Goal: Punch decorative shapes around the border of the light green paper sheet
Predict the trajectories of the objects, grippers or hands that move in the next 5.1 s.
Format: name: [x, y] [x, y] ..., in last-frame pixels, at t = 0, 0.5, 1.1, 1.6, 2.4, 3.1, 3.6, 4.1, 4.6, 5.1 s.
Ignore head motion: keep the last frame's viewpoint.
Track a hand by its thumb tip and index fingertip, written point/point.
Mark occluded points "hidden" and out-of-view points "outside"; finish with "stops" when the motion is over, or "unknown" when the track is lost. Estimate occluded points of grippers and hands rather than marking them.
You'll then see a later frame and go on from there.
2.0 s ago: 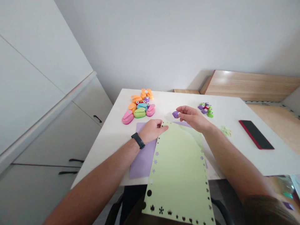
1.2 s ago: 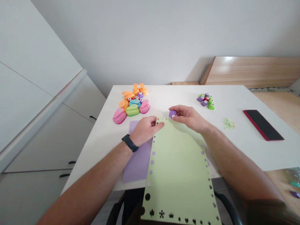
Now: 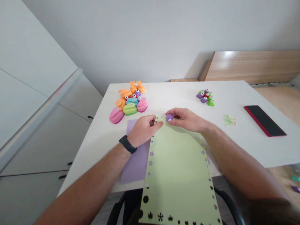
left hand: [164, 123]/[155, 128] [163, 123]/[155, 128] [164, 123]/[155, 128] [164, 123]/[155, 128] [163, 123]/[155, 128] [168, 126]/[161, 125] [172, 127]/[166, 120] [171, 127]/[165, 120] [171, 128]/[165, 121] [165, 122]/[163, 126]

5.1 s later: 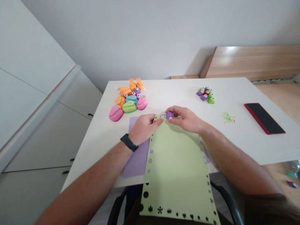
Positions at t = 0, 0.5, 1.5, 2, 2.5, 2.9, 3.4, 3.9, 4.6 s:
light green paper sheet: [178, 161] [177, 161] [177, 158] [174, 156] [176, 158] stops
small purple craft punch with eye: [170, 115] [172, 110] [187, 102] [214, 106] [215, 106] [215, 107] [215, 107] [205, 102] [194, 102]
right hand: [170, 120]/[166, 115] [172, 111]/[169, 109] [187, 96]/[186, 104] [211, 102]/[213, 111] [213, 103]/[217, 109] [213, 104]/[217, 110] [213, 103]/[218, 109] [205, 100]/[206, 102] [192, 103]/[191, 101]

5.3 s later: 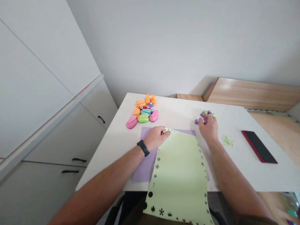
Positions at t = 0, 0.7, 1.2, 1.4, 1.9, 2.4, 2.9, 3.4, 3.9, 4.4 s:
light green paper sheet: [179, 171] [175, 175] [175, 177] [174, 176] [178, 172] [179, 169] stops
small purple craft punch with eye: [152, 111] [153, 110] [161, 107] [164, 106] [181, 120] [178, 126] [178, 128] stops
right hand: [200, 119]/[202, 115] [153, 109]/[154, 108] unknown

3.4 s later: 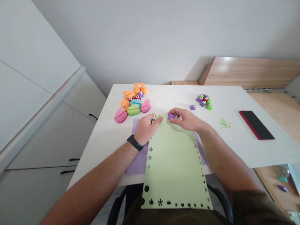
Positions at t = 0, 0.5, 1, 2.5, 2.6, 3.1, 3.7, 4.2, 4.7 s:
small purple craft punch with eye: [171, 116] [171, 117] [172, 117] [175, 110] [175, 110] [177, 108] [179, 108] [178, 109] [168, 114]
left hand: [163, 118]/[159, 125] [163, 118]/[159, 125] [163, 118]/[157, 125] [164, 119]/[162, 124] [164, 119]/[162, 124] [164, 119]/[162, 124] [164, 120]/[161, 125] [163, 120]/[163, 116] [164, 120]/[164, 117]
right hand: [171, 120]/[168, 117] [171, 121]/[168, 118] [170, 121]/[169, 118] [174, 111]/[172, 110] [175, 110]/[172, 109] [179, 103]/[174, 110] [182, 100]/[174, 111] [181, 101]/[173, 111] [172, 107]/[167, 117]

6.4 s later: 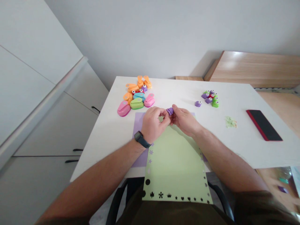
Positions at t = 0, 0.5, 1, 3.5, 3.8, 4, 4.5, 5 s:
small purple craft punch with eye: [170, 111] [170, 112] [171, 110] hidden hidden hidden hidden [198, 96]
left hand: [165, 115]/[166, 117] [165, 116]/[166, 117] [166, 114]/[167, 115] [235, 117]/[233, 112] [227, 113]/[225, 114] [232, 116]/[232, 114] [225, 98]/[229, 86] [164, 120]/[161, 110]

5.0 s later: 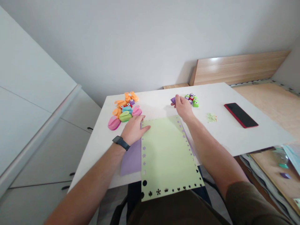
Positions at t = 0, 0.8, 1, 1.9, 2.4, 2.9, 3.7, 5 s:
light green paper sheet: [166, 153] [166, 153] [165, 154] [162, 154] [163, 155] [162, 155] [163, 155] [160, 162]
small purple craft punch with eye: [173, 101] [195, 118] [198, 116] [197, 113] [199, 110] [198, 110] [197, 110] hidden
left hand: [150, 126]/[147, 118] [148, 127]/[146, 119] [147, 126]/[145, 119] [144, 122]/[139, 127] stops
right hand: [177, 94]/[173, 103] [196, 115]/[195, 116] [199, 113]/[199, 114] [195, 112]/[198, 107] [194, 110]/[197, 105] [180, 108]/[183, 103] [196, 113]/[195, 108] unknown

